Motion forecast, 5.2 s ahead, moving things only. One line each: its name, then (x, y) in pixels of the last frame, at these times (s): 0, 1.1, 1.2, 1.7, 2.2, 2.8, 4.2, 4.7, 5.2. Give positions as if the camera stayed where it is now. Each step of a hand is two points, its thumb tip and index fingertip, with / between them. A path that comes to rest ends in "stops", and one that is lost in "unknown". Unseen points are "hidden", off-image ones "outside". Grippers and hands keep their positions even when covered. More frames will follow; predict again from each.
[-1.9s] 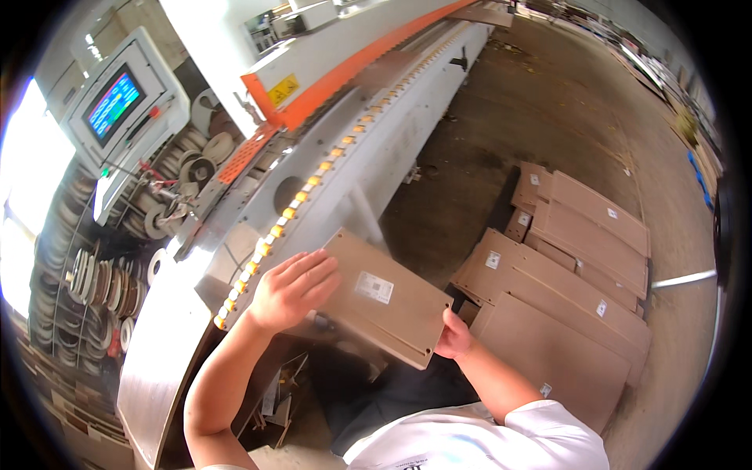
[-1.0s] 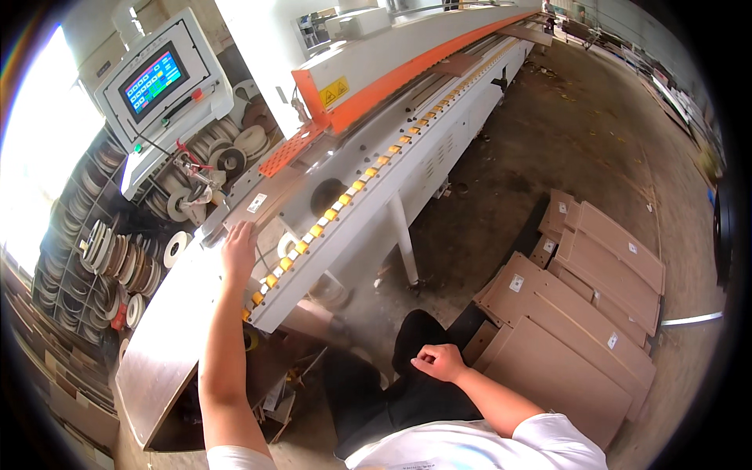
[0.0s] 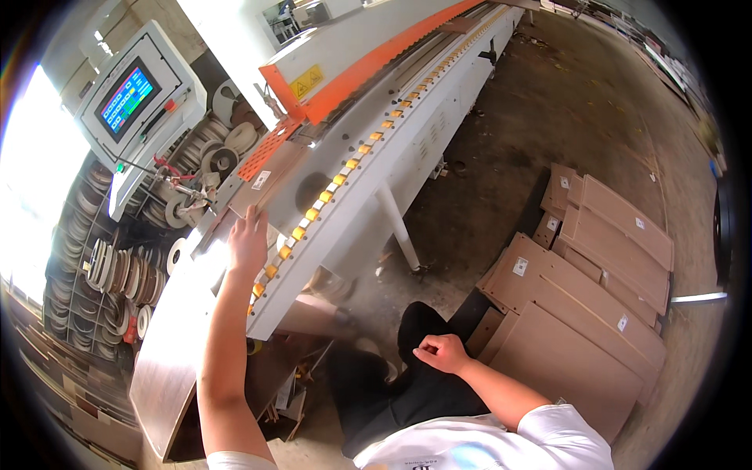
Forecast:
small brown labeled panel: (515, 274) (516, 273) (516, 272) (518, 271) (471, 296) (401, 336) (254, 197) (291, 150) hidden
small brown labeled panel: hidden hidden hidden (491, 282) (453, 337) (408, 372) (398, 334) (404, 329) (410, 327)
left hand: (257, 238)/(261, 212) (315, 235)/(306, 204) (316, 237)/(307, 205) (317, 237)/(307, 206) (367, 284)/(391, 266) (341, 329)/(369, 317) (251, 227)/(239, 222) (284, 181)/(275, 172) (356, 335)/(376, 313)
right hand: (416, 351)/(424, 351) (504, 294)/(490, 296) (503, 293)/(491, 297) (508, 288)/(503, 286) (487, 342)/(479, 325) (451, 369)/(435, 338) (427, 353)/(426, 343) (432, 352)/(432, 339) (442, 345)/(437, 329)

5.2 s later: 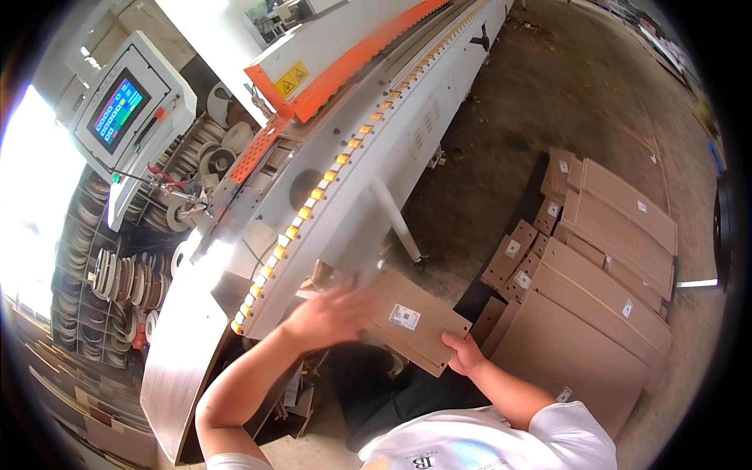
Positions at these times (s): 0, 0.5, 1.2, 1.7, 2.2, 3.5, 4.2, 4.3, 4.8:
small brown labeled panel: (411, 320) (374, 316) (243, 216) (243, 208) (240, 211) (286, 149) hidden hidden hidden
left hand: (355, 331)/(373, 308) (323, 329)/(332, 316) (237, 255)/(226, 241) (237, 252)/(226, 233) (243, 273)/(236, 245) (298, 188)/(290, 164) (320, 222)/(320, 188) stops
right hand: (444, 338)/(438, 321) (449, 332)/(427, 338) (433, 342)/(420, 348) (431, 341)/(421, 348) (428, 342)/(419, 348) (441, 326)/(429, 330) (463, 313)/(466, 308) (472, 318)/(475, 311) (536, 314)/(555, 301)

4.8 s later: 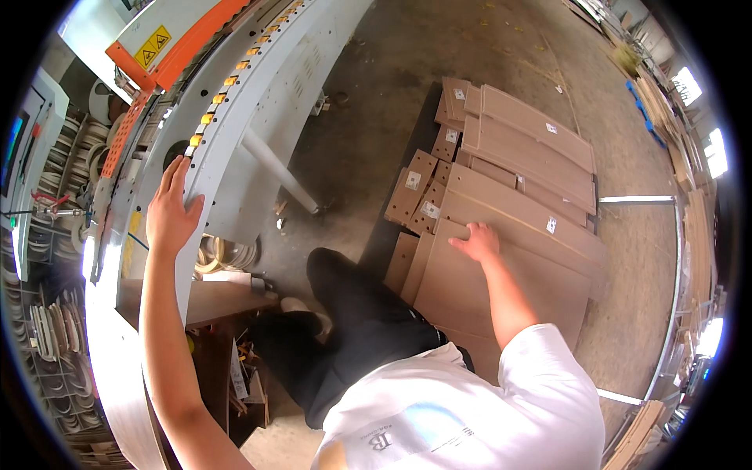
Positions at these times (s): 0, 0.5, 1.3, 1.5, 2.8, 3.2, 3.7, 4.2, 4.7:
large square grooved brown panel: (503, 289) (503, 289) (503, 289) (503, 289) (503, 289) (503, 289) (503, 289) (503, 289) (499, 328)
left hand: (195, 199)/(185, 158) (188, 200)/(184, 158) (186, 204)/(181, 161) (189, 201)/(184, 158) (287, 333)/(290, 318) (300, 343)/(301, 337) (290, 346)/(290, 343) (282, 356)/(280, 355) (273, 371)/(281, 371)
right hand: (453, 243)/(471, 226) (458, 240)/(470, 229) (453, 241)/(467, 226) (457, 234)/(467, 224) (410, 291)/(421, 268) (412, 296)/(421, 277) (421, 304)/(425, 284) (421, 316)/(427, 301) (415, 430)/(415, 436)

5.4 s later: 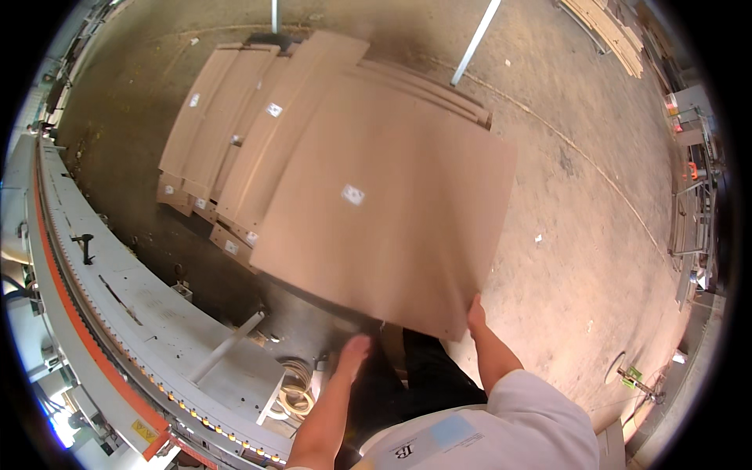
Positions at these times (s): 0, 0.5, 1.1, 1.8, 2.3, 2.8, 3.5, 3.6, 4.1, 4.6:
large square grooved brown panel: (388, 206) (432, 270) outside outside outside outside hidden hidden hidden hidden
large rectangular brown panel: (417, 94) (417, 94) (417, 94) (417, 94) (417, 94) (417, 94) (417, 94) (417, 94) (374, 213) (372, 261)
left hand: (366, 343)/(365, 338) (362, 344)/(359, 332) (378, 425)/(364, 405) (390, 464)/(384, 453) (384, 461)/(389, 447) (339, 451)/(347, 443) (396, 371)/(400, 367) (386, 354)/(391, 349) (351, 301)/(351, 308) (377, 367)/(384, 366)
right hand: (476, 292)/(471, 300) (533, 306)/(519, 314) (527, 286)/(516, 291) (416, 325)/(429, 310) (405, 372)/(413, 352) (347, 355)/(358, 323) (468, 306)/(473, 306) (478, 305)/(483, 306) (504, 284)/(506, 287) (468, 239)/(465, 247)

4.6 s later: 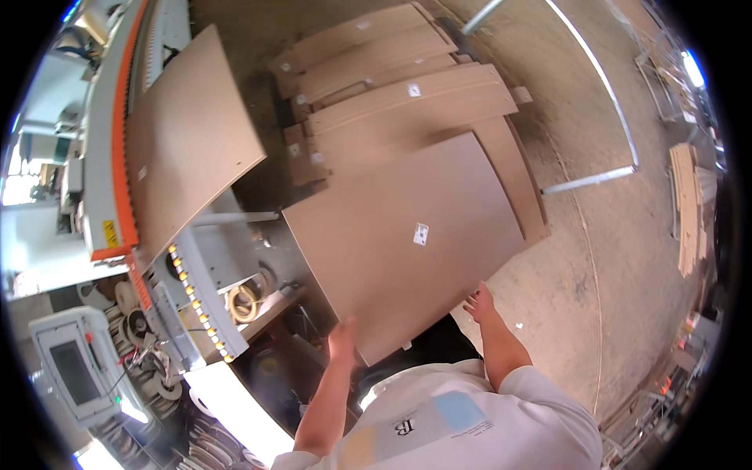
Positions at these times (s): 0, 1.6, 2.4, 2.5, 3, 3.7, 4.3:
large rectangular brown panel: (405, 241) (214, 393) (203, 391) (202, 391) (195, 386) (174, 359) (129, 126)
left hand: (350, 318)/(353, 322) (311, 411)/(313, 398) (322, 399)/(339, 389) (321, 400)/(339, 389) (315, 396)/(334, 387) (288, 364)/(306, 363) (366, 348)/(369, 351)
right hand: (479, 280)/(471, 285) (281, 315)/(285, 292) (300, 358)/(295, 323) (301, 360)/(296, 324) (292, 353)/(291, 319) (298, 301)/(301, 292) (454, 293)/(459, 299)

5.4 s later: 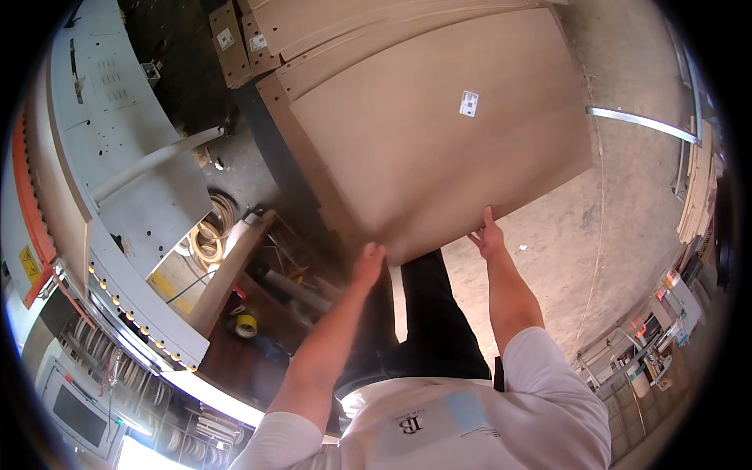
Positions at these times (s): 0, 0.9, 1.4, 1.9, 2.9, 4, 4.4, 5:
large rectangular brown panel: (447, 129) (385, 290) (221, 353) (204, 362) (188, 355) (149, 280) (123, 248) (123, 248)
left hand: (384, 248)/(375, 246) (273, 320)/(290, 318) (289, 392)/(299, 386) (333, 400)/(339, 390) (329, 391)/(343, 377) (280, 352)/(296, 335) (323, 331)/(329, 324) (351, 345)/(355, 343)
right hand: (489, 207)/(479, 212) (527, 248)/(504, 234) (475, 221)/(428, 205) (235, 245)/(242, 229) (268, 360)/(253, 284) (242, 284)/(245, 240) (452, 229)/(461, 230) (452, 201)/(449, 205)

